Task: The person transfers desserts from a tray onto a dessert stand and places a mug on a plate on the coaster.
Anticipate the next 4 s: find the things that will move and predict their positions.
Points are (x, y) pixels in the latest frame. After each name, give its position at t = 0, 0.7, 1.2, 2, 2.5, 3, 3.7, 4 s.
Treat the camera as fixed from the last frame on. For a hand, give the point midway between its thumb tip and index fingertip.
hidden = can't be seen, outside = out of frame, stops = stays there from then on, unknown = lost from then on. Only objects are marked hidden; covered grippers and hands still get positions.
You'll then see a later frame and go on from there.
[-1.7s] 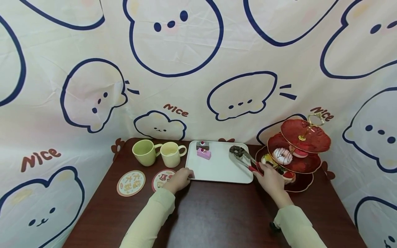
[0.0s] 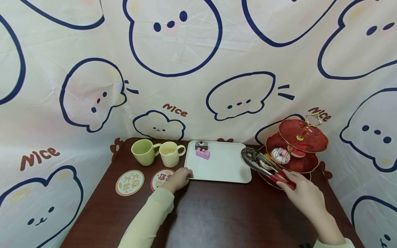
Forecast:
metal tongs with red handles: (268, 169) (296, 173) (318, 176) (323, 172) (321, 169) (314, 169) (316, 169) (321, 173)
chocolate donut: (250, 155) (276, 157) (296, 160) (305, 158) (304, 158) (297, 160) stops
right hand: (277, 177) (307, 183) (328, 188) (336, 184) (334, 178) (327, 178) (328, 179) (332, 181)

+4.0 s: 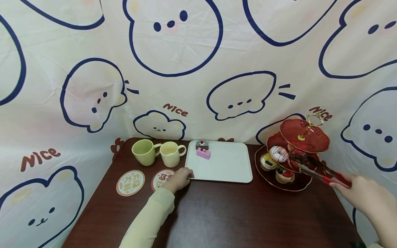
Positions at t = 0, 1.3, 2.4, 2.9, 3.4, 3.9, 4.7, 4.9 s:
metal tongs with red handles: (323, 172) (299, 168) (245, 164) (234, 163) (225, 161) (220, 162) (216, 161) (216, 161)
right hand: (334, 181) (312, 176) (253, 169) (240, 168) (231, 167) (225, 169) (221, 167) (221, 166)

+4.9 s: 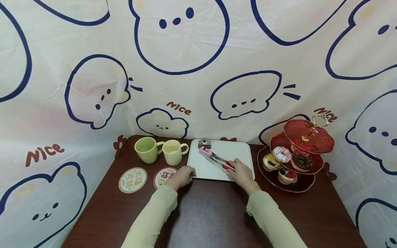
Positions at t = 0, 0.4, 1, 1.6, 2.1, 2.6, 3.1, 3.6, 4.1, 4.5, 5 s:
metal tongs with red handles: (218, 160) (220, 161) (227, 161) (235, 163) (245, 165) (261, 165) (277, 158) (297, 150) (320, 148) (327, 152) (327, 152)
pink cake slice: (205, 152) (207, 153) (213, 153) (218, 155) (229, 156) (243, 153) (255, 144) (272, 133) (294, 129) (301, 134) (300, 135)
right hand: (223, 166) (226, 167) (234, 168) (243, 170) (255, 173) (272, 173) (287, 167) (309, 162) (335, 163) (343, 164) (342, 164)

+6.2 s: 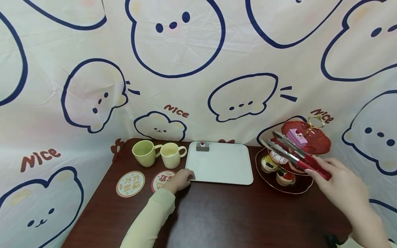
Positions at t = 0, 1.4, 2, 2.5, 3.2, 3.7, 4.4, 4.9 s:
metal tongs with red handles: (294, 155) (253, 165) (242, 158) (230, 155) (220, 151) (218, 154) (211, 154) (213, 155)
right hand: (306, 165) (260, 171) (247, 161) (235, 158) (224, 154) (224, 159) (215, 161) (218, 161)

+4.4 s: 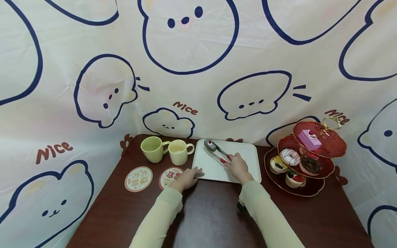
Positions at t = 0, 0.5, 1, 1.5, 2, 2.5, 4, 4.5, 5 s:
metal tongs with red handles: (219, 153) (220, 153) (225, 154) (234, 155) (242, 158) (255, 158) (359, 163) hidden hidden
chocolate cake slice: (210, 145) (211, 147) (213, 147) (220, 148) (226, 150) (237, 149) (328, 139) hidden hidden
right hand: (223, 160) (225, 159) (231, 160) (242, 161) (251, 163) (266, 164) (388, 176) unknown

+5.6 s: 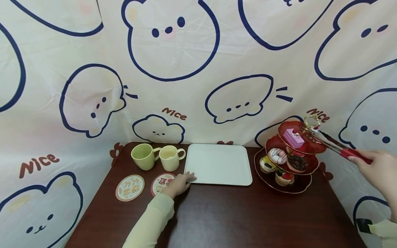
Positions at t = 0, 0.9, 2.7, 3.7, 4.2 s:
metal tongs with red handles: (338, 147) (339, 147) (337, 173) (256, 168) (237, 165)
right hand: (353, 156) (355, 156) (356, 183) (266, 175) (244, 172)

